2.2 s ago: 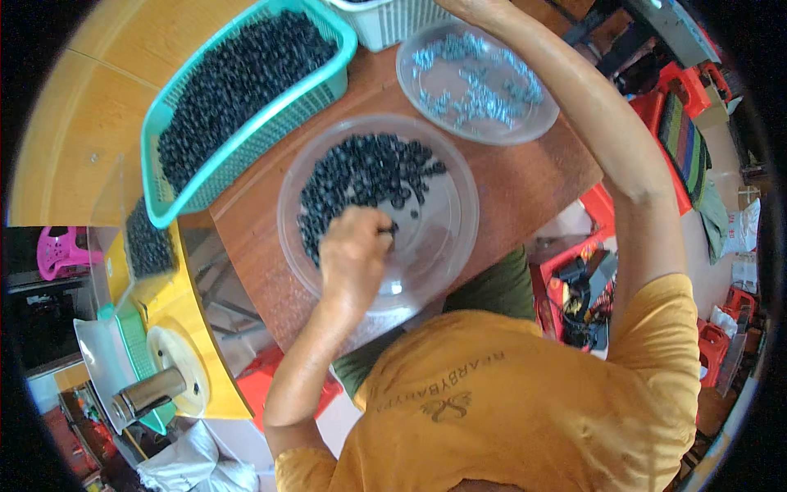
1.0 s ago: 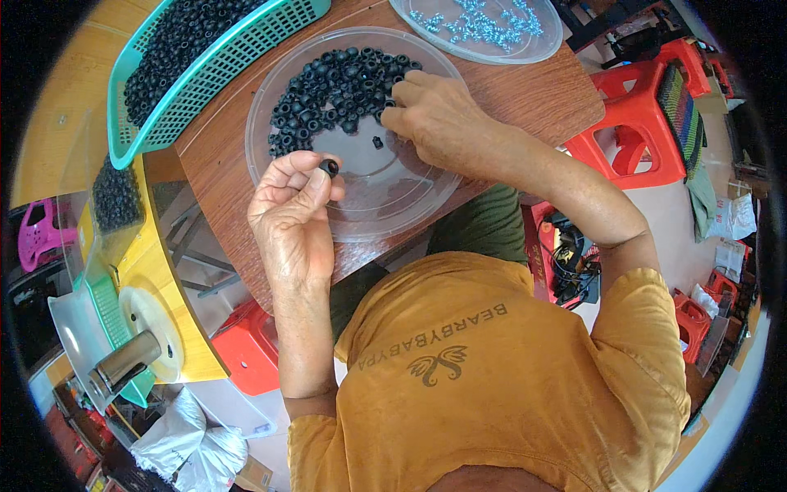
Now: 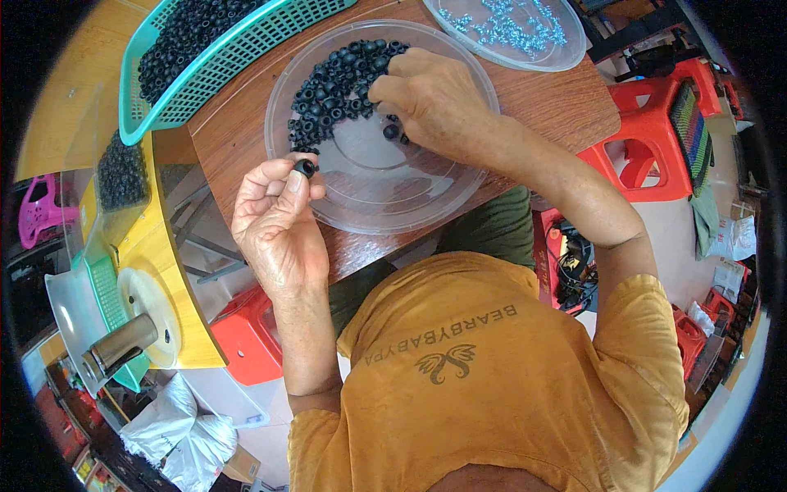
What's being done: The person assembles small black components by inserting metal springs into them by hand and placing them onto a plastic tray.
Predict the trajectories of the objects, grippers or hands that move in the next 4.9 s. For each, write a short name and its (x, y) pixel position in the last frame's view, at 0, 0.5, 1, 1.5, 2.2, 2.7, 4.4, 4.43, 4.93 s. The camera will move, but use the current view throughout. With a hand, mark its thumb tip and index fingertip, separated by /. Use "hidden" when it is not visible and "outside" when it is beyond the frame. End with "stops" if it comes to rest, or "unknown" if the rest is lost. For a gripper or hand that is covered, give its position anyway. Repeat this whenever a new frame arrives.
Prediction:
black round plastic shell: (304, 169) (309, 170) (334, 156) (337, 153) (340, 148) (386, 134) (399, 139) (403, 139) (385, 134)
small metal spring: hidden hidden hidden hidden (456, 8) (421, 90) (402, 140) (404, 139) (391, 136)
left hand: (296, 179)/(284, 167) (305, 181)/(289, 169) (328, 165)/(313, 155) unknown
right hand: (396, 109)/(385, 103) (470, 40)/(462, 36) (475, 26)/(464, 17) (463, 11)/(450, 9) (460, 17)/(467, 17) (433, 96)/(427, 83) (407, 140)/(399, 136) (408, 138)/(399, 135) (403, 135)/(396, 141)

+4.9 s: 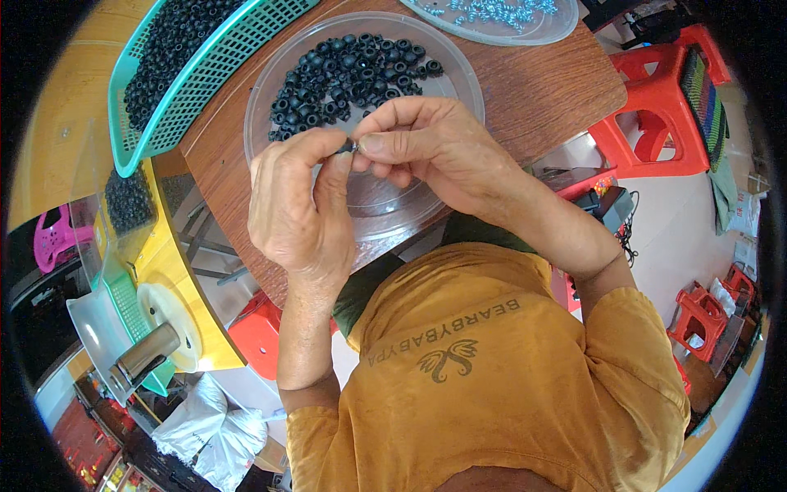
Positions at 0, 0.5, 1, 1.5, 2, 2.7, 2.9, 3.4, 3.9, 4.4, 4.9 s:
black round plastic shell: (347, 145) (342, 158) (348, 161) (316, 137) (307, 157) (327, 164) (344, 159) (348, 158) (356, 160) stops
small metal spring: (355, 145) (348, 157) (351, 161) (314, 135) (307, 154) (328, 163) (343, 158) hidden hidden hidden hidden
small black plastic plunger: (394, 132) (394, 132) (394, 132) (394, 132) (394, 132) (393, 125) (364, 136) (356, 151) stops
left hand: (342, 158)/(334, 147) (342, 169)/(315, 148) (343, 174)/(318, 153) (303, 151)/(292, 132) (296, 173)/(287, 153) (313, 175)/(304, 160) (330, 170)/(321, 155) (338, 169)/(321, 155) (351, 169)/(332, 156) (349, 169)/(334, 156) (344, 166)/(324, 153)
right hand: (367, 143)/(363, 148) (364, 161)/(361, 151) (366, 167)/(369, 154) (336, 131)/(323, 124) (395, 124)/(389, 111) (403, 129)/(392, 123) (388, 139)/(373, 130) (375, 158)/(363, 145) (374, 155)/(363, 147) (366, 155)/(364, 145) (371, 168)/(359, 139)

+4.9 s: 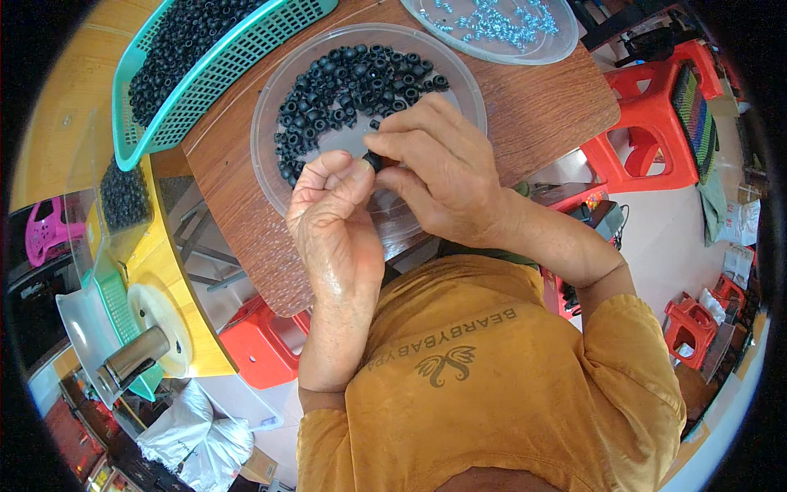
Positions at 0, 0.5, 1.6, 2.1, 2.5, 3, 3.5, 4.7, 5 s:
black round plastic shell: hidden hidden (342, 114) (355, 156) (348, 170) (356, 179) (329, 181) (334, 178) (333, 172)
left hand: (357, 171)/(338, 157) (362, 176)/(341, 162) (342, 123)/(325, 106) (344, 160)/(335, 143) (340, 175)/(335, 156) (349, 184)/(337, 166) (327, 186)/(312, 173) (330, 189)/(316, 169) (331, 182)/(312, 157)
right hand: (384, 174)/(378, 144) (390, 194)/(394, 178) outside (374, 160)/(371, 145) (372, 185)/(365, 168) (375, 188)/(375, 170) (414, 134)/(416, 126) (396, 152)/(394, 146) (398, 146)/(400, 136)

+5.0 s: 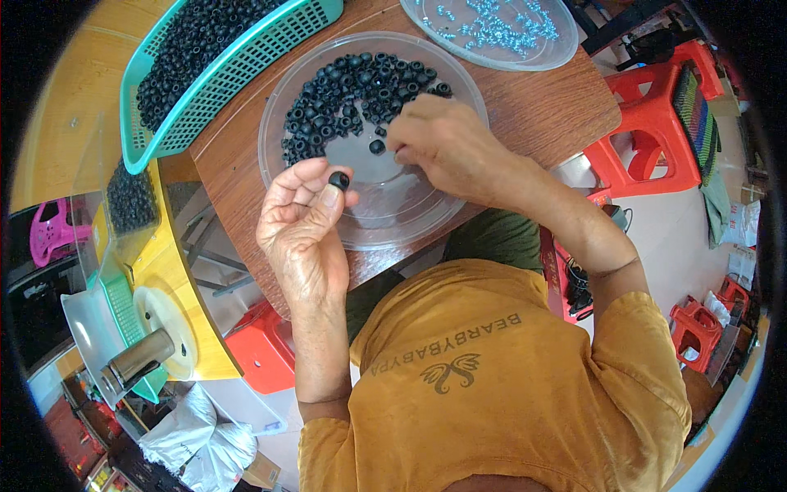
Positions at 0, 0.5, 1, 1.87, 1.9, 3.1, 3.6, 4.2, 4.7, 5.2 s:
black round plastic shell: (338, 181) (348, 181) (354, 178) (344, 171) (345, 169) hidden hidden hidden hidden hidden
small metal spring: hidden hidden hidden (455, 5) (455, 6) (374, 150) (375, 148) (379, 152) stops
small black plastic plunger: (400, 157) (426, 156) (426, 156) (426, 156) (426, 156) hidden hidden hidden hidden hidden
left hand: (336, 191)/(317, 166) (344, 190)/(329, 179) (349, 186)/(336, 174) (329, 174)/(329, 163) (322, 171)/(328, 161) (372, 158)/(357, 131) (372, 159)/(362, 138) (375, 159)/(361, 144) (374, 159)/(366, 141) (363, 158)/(357, 144)
right hand: (401, 155)/(402, 146) (496, 18)/(497, 16) (441, 12)/(441, 11) (464, 4)/(458, 3) (464, 7)/(458, 4) (383, 155)/(382, 148) (383, 157)/(375, 145) (389, 161)/(381, 149) (389, 166)/(386, 155) (390, 152)/(386, 150)

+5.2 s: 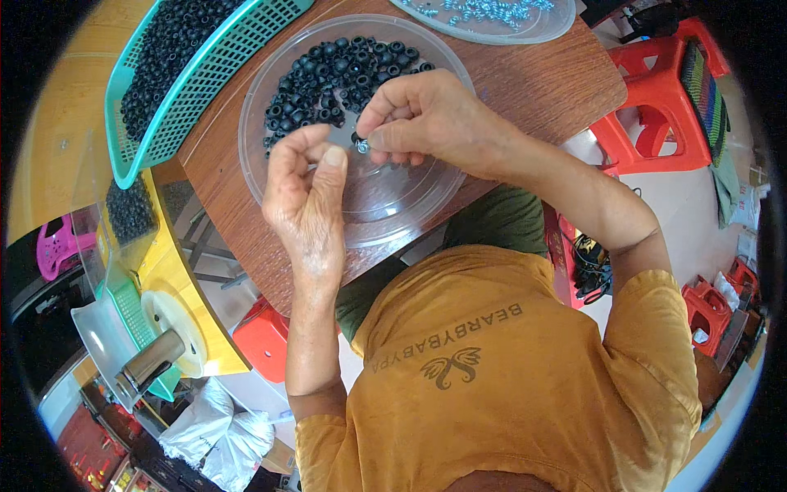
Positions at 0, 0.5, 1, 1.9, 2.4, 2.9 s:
small metal spring: (363, 146) (356, 152) (351, 155) (361, 155) (356, 168) (356, 166)
left hand: (340, 151)/(334, 135) (357, 153)/(339, 128) (344, 150)/(326, 136) (352, 162)/(339, 138) (343, 149)/(330, 130) (358, 177)/(346, 150)
right hand: (370, 142)/(367, 139) (361, 160)/(355, 154) (363, 162)/(368, 156) (377, 162)/(383, 157) (373, 171)/(375, 162) (368, 165)/(387, 175)

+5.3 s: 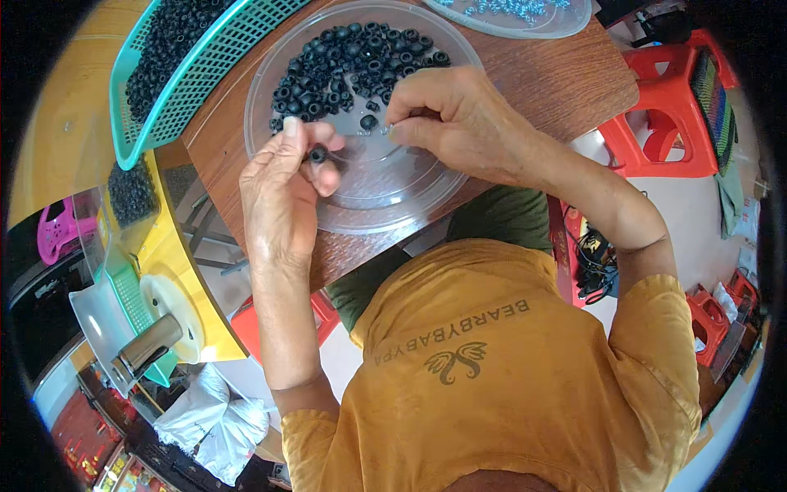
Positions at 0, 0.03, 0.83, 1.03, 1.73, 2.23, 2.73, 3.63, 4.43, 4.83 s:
black round plastic shell: (317, 155) (322, 149) (334, 157) (347, 160) (349, 167) (355, 158) (299, 129) (345, 158) (360, 156) (366, 156)
small metal spring: (385, 130) (384, 129) (365, 145) (363, 152) (361, 165) (357, 157) (299, 126) (347, 155) hidden hidden
small black plastic plunger: hidden hidden hidden hidden hidden hidden (414, 135) (364, 135) (360, 150) (367, 150)
left hand: (296, 125)/(320, 134) (298, 124)/(323, 131) (344, 164)/(324, 137) (356, 171)/(319, 131) (365, 183)/(312, 137) (362, 173)/(321, 130) (296, 147)/(285, 121) (346, 173)/(328, 148) (364, 163)/(342, 145) (360, 162)/(352, 141)
right hand: (408, 129)/(408, 129) (408, 129)/(408, 130) (388, 150)/(390, 144) (383, 160)/(389, 151) (369, 175)/(386, 168) (372, 158)/(383, 159) (366, 94)/(373, 92) (385, 143)/(379, 135) (378, 150)/(372, 146) (385, 148)/(368, 140)

